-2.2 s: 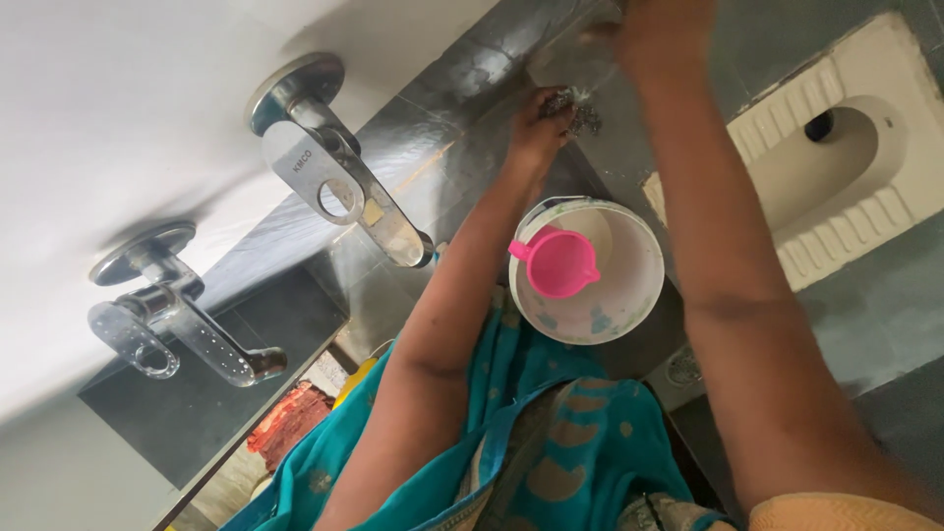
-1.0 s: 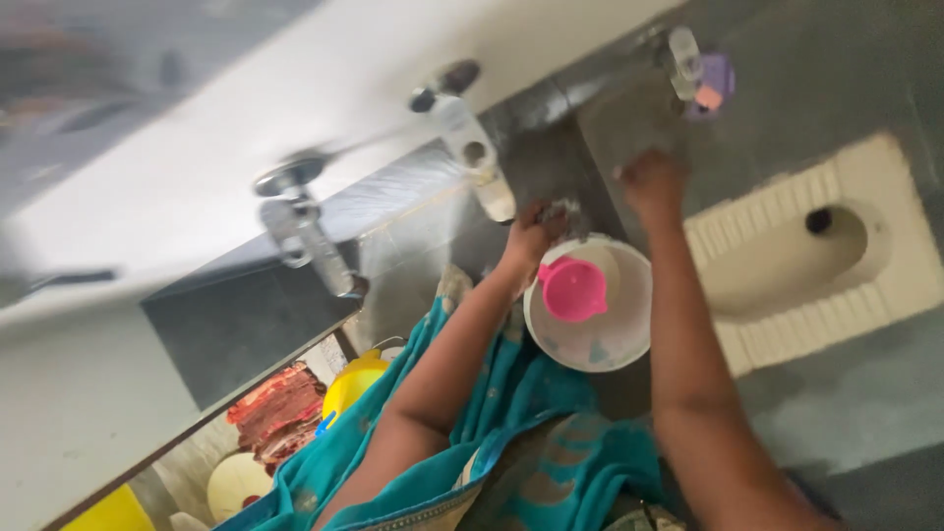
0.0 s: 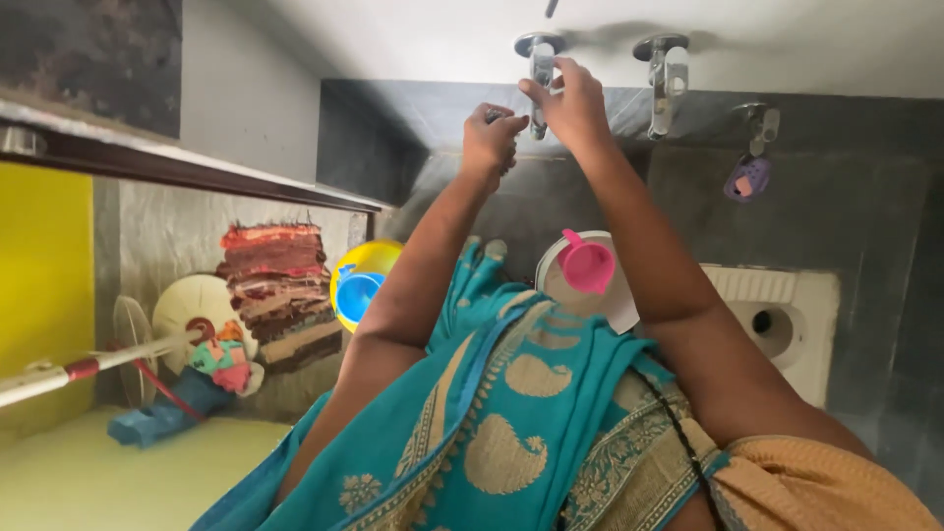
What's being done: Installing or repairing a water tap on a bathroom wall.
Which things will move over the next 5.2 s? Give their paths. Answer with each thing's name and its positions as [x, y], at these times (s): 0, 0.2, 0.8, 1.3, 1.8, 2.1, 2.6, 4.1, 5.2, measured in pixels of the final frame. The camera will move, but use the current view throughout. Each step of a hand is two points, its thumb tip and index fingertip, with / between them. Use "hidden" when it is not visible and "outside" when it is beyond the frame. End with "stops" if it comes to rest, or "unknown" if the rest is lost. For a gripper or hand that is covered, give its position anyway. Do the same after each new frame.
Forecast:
steel wool scrubber: [496, 117] [491, 115] [495, 96] [502, 118] [508, 137] [509, 132] [524, 127] hidden [534, 121]
chrome tap lever handle: [543, 65] [532, 54] [497, 91] [511, 95] stops
left hand: [526, 117]/[514, 115] [505, 107]/[503, 117] [522, 95]/[509, 94] [552, 109]/[549, 84] [526, 139]/[521, 140] [524, 134]/[525, 133] [549, 134]/[531, 125] [544, 134]/[525, 118] [546, 135]/[533, 127]
right hand: [524, 86]/[557, 68] [527, 70]/[551, 63] [527, 102]/[535, 92] [563, 111]/[555, 107] [548, 149]/[555, 157] [566, 89]/[565, 107] [566, 134]/[555, 141] [559, 144]/[548, 144] unknown

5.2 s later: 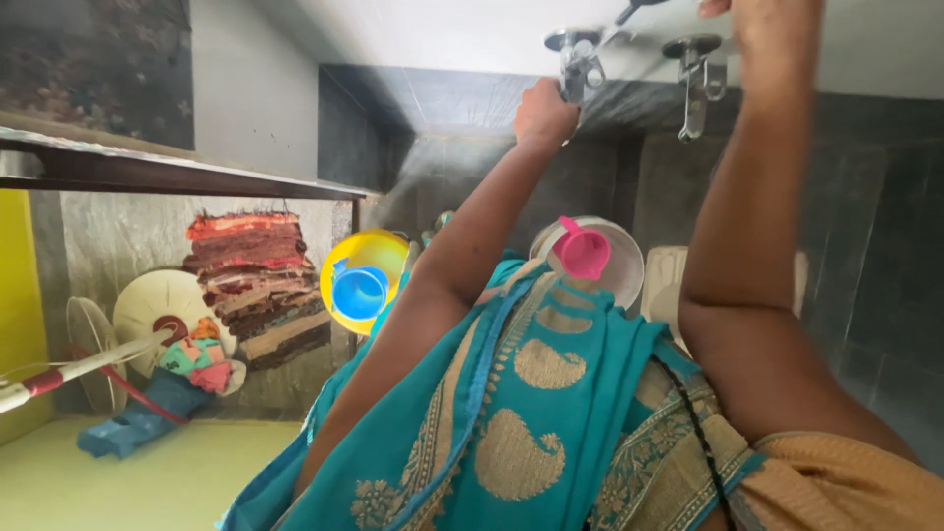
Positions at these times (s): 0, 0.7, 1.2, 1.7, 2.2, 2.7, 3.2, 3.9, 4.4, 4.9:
steel wool scrubber: [562, 91] [550, 100] [550, 104] [546, 102] [553, 93] [557, 94] [506, 109] [548, 127] [551, 117] [548, 108]
left hand: [574, 109]/[559, 98] [564, 110]/[547, 102] [563, 117]/[544, 103] [565, 106]/[546, 102] [574, 101]/[568, 97] [577, 95]/[569, 90] [534, 110]/[526, 116] [551, 106]/[547, 105] [558, 109]/[557, 106] [560, 98]/[556, 99]

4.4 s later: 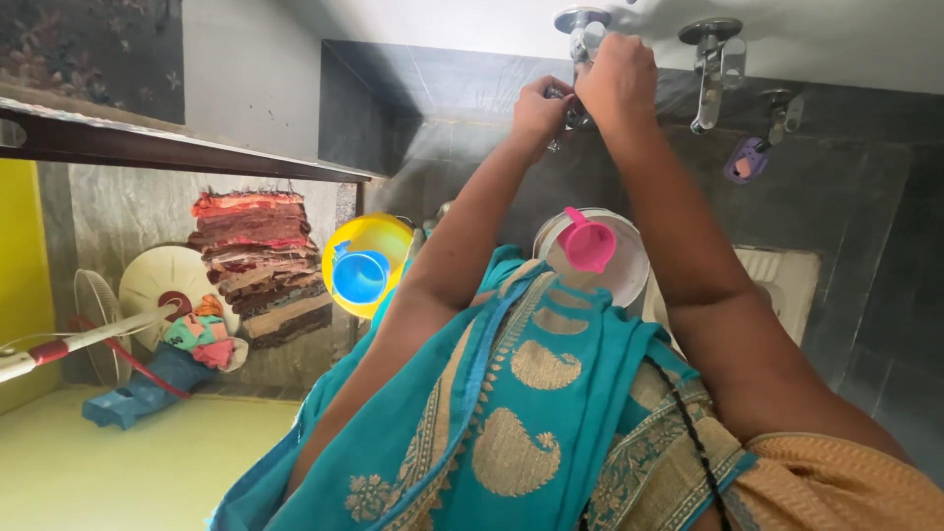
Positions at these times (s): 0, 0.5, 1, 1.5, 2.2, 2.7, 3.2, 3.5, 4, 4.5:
steel wool scrubber: [565, 106] [562, 97] [570, 113] [567, 61] [576, 53] [567, 54] [560, 88] [554, 111] [565, 85] [572, 80]
chrome tap lever handle: [593, 41] [596, 39] [572, 52] stops
left hand: [573, 98]/[571, 96] [575, 87]/[571, 88] [553, 93]/[558, 84] [577, 102]/[554, 82] [591, 93]/[569, 68] [587, 101]/[554, 85] [572, 118]/[552, 106] [526, 127]/[521, 99] [542, 84]/[550, 77] [540, 80]/[546, 74]
right hand: [577, 65]/[600, 62] [574, 75]/[598, 65] [565, 117]/[569, 97] [592, 78]/[589, 40] [598, 54]/[586, 30] [589, 44]/[586, 28] unknown

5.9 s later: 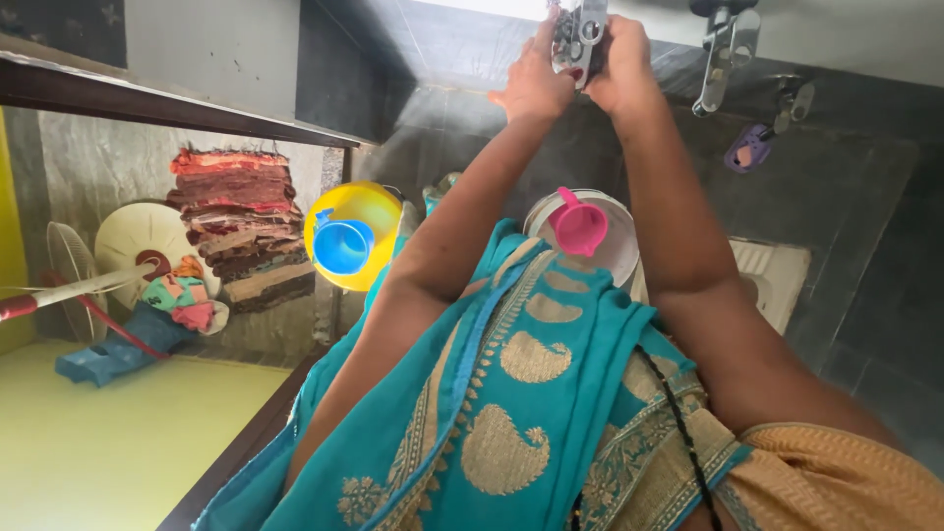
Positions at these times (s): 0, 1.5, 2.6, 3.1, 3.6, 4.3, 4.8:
steel wool scrubber: [569, 44] [566, 54] [533, 67] hidden hidden [554, 81] outside
left hand: [578, 79]/[553, 10] [577, 76]/[566, 18] [536, 83]/[525, 49] [554, 81]/[547, 59] [560, 70]/[549, 34] [496, 30]/[493, 27] outside
right hand: [600, 24]/[581, 26] [601, 53]/[583, 55] [517, 83]/[542, 84] [540, 83]/[556, 93] [554, 73]/[564, 91] [558, 70]/[574, 81] outside

